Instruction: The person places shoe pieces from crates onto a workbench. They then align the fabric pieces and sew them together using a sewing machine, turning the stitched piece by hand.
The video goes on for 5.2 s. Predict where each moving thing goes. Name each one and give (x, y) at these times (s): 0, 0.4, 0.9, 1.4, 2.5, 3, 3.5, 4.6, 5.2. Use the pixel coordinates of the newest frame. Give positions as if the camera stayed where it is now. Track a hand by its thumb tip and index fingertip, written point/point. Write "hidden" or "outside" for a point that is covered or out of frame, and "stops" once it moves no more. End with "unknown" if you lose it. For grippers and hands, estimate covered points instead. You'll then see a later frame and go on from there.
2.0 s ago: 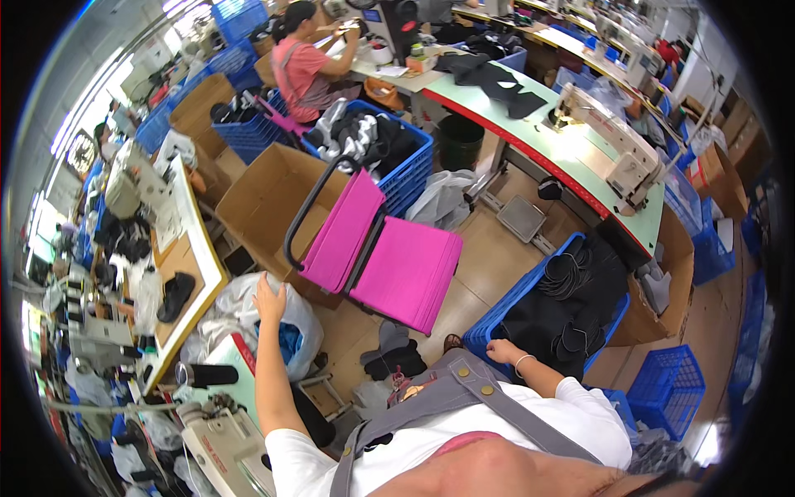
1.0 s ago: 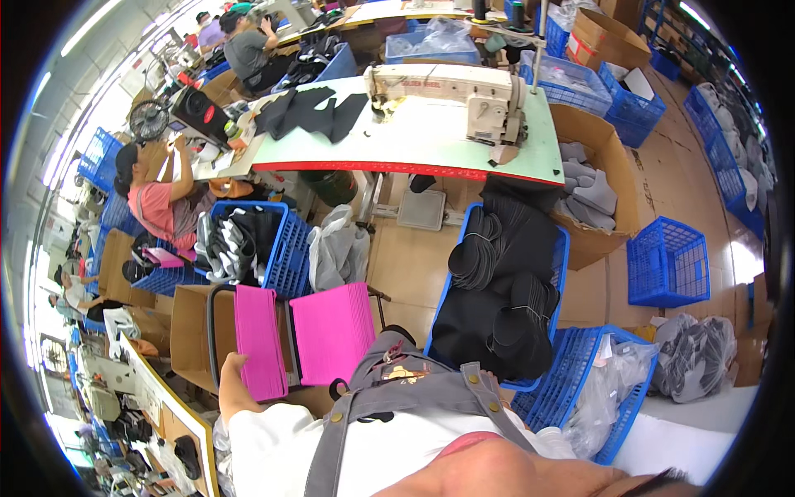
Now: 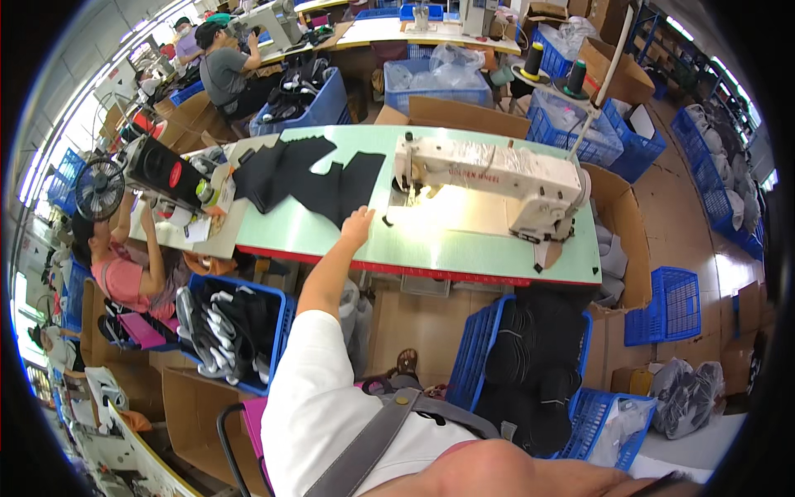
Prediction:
pink folding chair: (253, 429) (253, 429) (253, 429) (253, 429) (300, 441) (290, 436) (309, 424) (324, 363) (294, 428)
small white earbud: hidden (371, 213) (453, 291) (466, 277) (420, 268) (410, 264) (429, 255) (419, 269) (412, 266)
left hand: (366, 224)/(374, 209) (371, 225)/(373, 224) (446, 285)/(453, 284) (440, 278)/(445, 280) (254, 445)/(235, 462) (237, 439)/(235, 455) (257, 452)/(260, 471) (345, 378)/(341, 395) (399, 326)/(386, 307)
right hand: (495, 443)/(496, 443) (482, 423)/(485, 423) (471, 321)/(474, 306) (469, 282)/(469, 275) (420, 270)/(421, 268) (411, 266)/(411, 263) (430, 257)/(431, 255) (419, 269)/(421, 268) (414, 267)/(415, 264)

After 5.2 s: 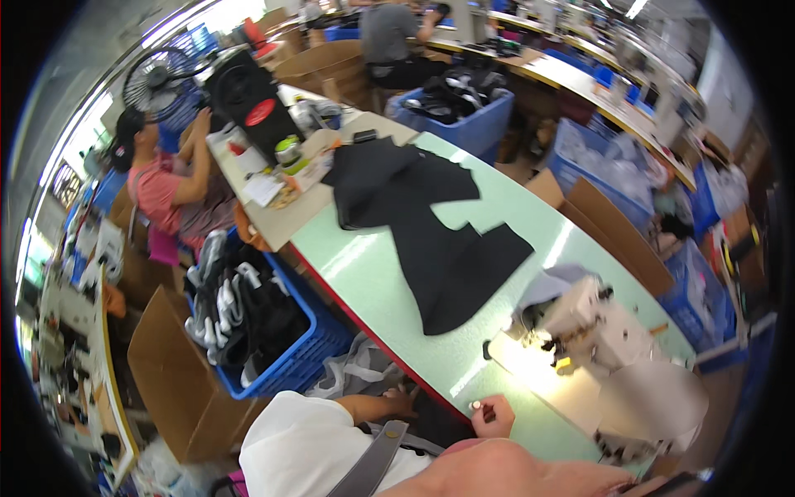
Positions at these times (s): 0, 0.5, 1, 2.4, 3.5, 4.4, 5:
small white earbud: (476, 405) (481, 388) (491, 370) (506, 391) hidden hidden hidden
left hand: (415, 421)/(417, 390) (423, 389)/(427, 370) (417, 393)/(426, 373) (410, 429)/(407, 422) (427, 405)/(424, 400) (436, 411)/(435, 407) (433, 410)/(433, 406)
right hand: (477, 406)/(480, 406) (486, 392)/(487, 390) (494, 373)/(497, 369) (505, 395)/(508, 392) unknown

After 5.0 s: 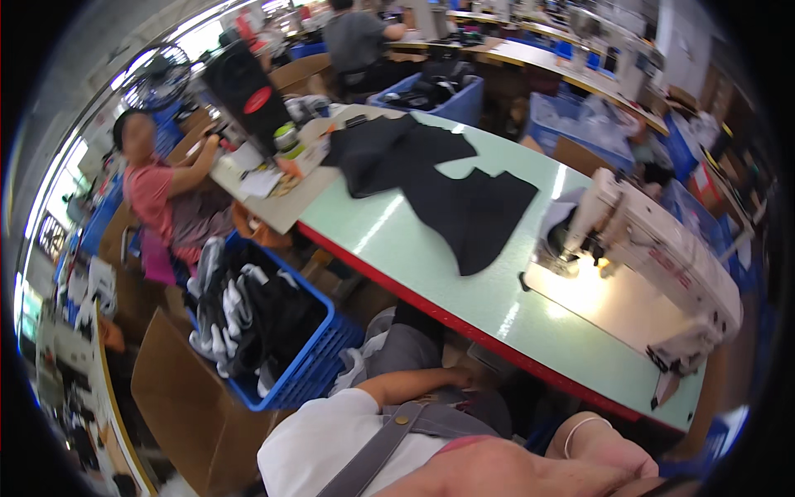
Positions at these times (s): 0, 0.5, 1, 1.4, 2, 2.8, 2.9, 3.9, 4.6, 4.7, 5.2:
left hand: (469, 387)/(468, 385) (469, 386)/(467, 385) (470, 389)/(468, 387) (474, 388)/(471, 385) (475, 389)/(472, 384) (472, 394)/(470, 390) (473, 394)/(471, 390) (480, 385)/(480, 382) (263, 295)/(263, 299) (223, 233)/(223, 237) (215, 200)/(214, 206)
right hand: outside outside outside outside (531, 417)/(531, 408) (503, 415)/(505, 398) (502, 420)/(504, 401) (495, 425)/(495, 426) (497, 462)/(498, 456) (495, 463)/(495, 455) (485, 451)/(481, 448)

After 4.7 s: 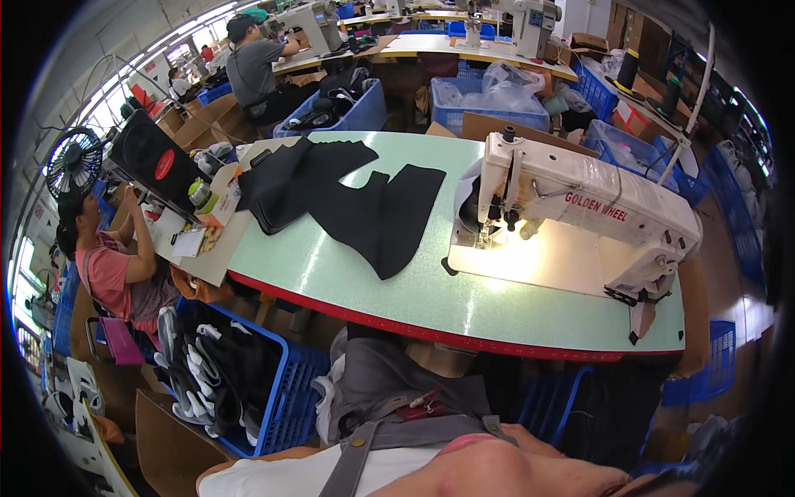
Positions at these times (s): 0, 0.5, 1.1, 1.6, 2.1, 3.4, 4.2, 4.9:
left hand: (167, 301)/(169, 305) (152, 272)/(153, 277) (161, 265)/(162, 271) (155, 264)/(155, 269) (220, 325)/(219, 324) (444, 370)/(448, 368) (418, 357)/(415, 355) (421, 360)/(425, 353)
right hand: (493, 442)/(491, 435) (482, 434)/(476, 432) (461, 419)/(456, 421) (452, 425)/(453, 426) (463, 433)/(455, 431) (559, 460)/(560, 459) (553, 425)/(577, 420) (586, 444)/(593, 425)

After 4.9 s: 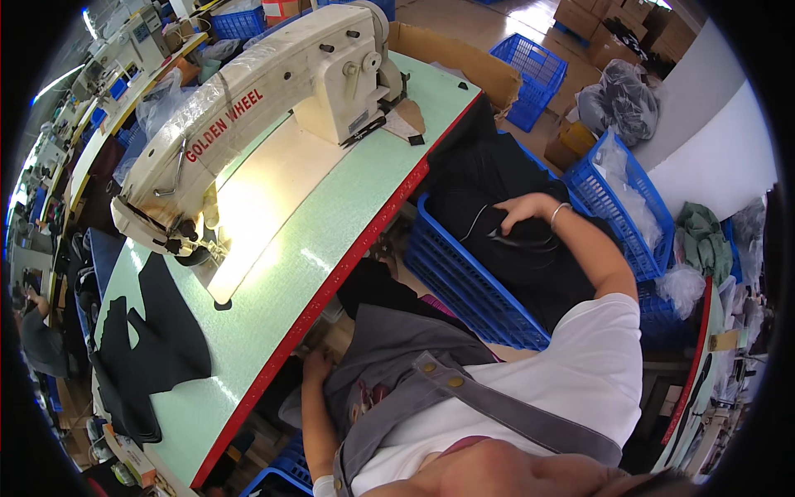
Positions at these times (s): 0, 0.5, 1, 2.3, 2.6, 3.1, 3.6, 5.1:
stack of black insoles: (494, 231) (503, 233) (492, 237) (360, 187) (319, 181) (330, 165) (343, 155) (342, 152)
black thread snips: (364, 130) (364, 130) (364, 130) (364, 130) (375, 126) (393, 119) (407, 113) (416, 110)
black fabric shoe upper piece: (168, 338) (168, 338) (168, 338) (168, 338) (168, 338) (168, 338) (168, 338) (187, 357)
left hand: (332, 352)/(327, 344) (404, 292)/(403, 278) (486, 242)/(471, 224) (456, 236)/(444, 230) (386, 282)/(393, 270) (321, 161)/(287, 169) (338, 154)/(289, 164) (218, 312)/(193, 296)
right hand: (505, 236)/(491, 218) (529, 244)/(508, 228) (528, 250)/(499, 238) (375, 183)/(357, 181) (329, 170)/(320, 160) (385, 137)/(373, 128) (427, 116)/(421, 105) (296, 254)/(274, 247)

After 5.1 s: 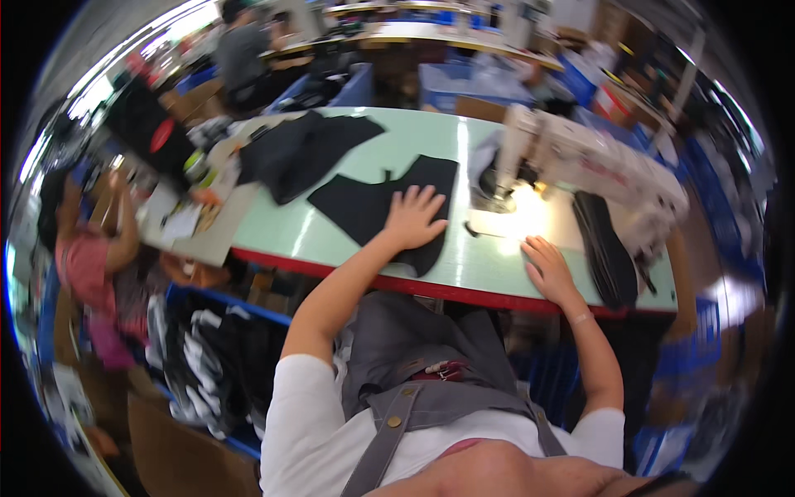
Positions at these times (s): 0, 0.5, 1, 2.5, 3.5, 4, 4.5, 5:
black fabric shoe upper piece: (388, 211) (397, 191) (403, 196) stops
stack of black and gray fabric uppers: hidden (620, 373) (620, 373) (620, 373) (627, 378) (644, 393) (657, 424) (720, 260)
left hand: (442, 225)/(439, 196) (423, 198)/(427, 179) (411, 178)/(418, 170) (548, 394)/(578, 388) (551, 392)/(575, 386) (621, 377)/(628, 361) (660, 360)/(669, 344) (718, 315)/(706, 262)
right hand: (529, 266)/(525, 247) (546, 405)/(550, 395) (622, 424)/(626, 421) (597, 380)/(631, 363) (630, 390)/(653, 385) (655, 417)/(664, 416) (669, 451)/(672, 446) unknown

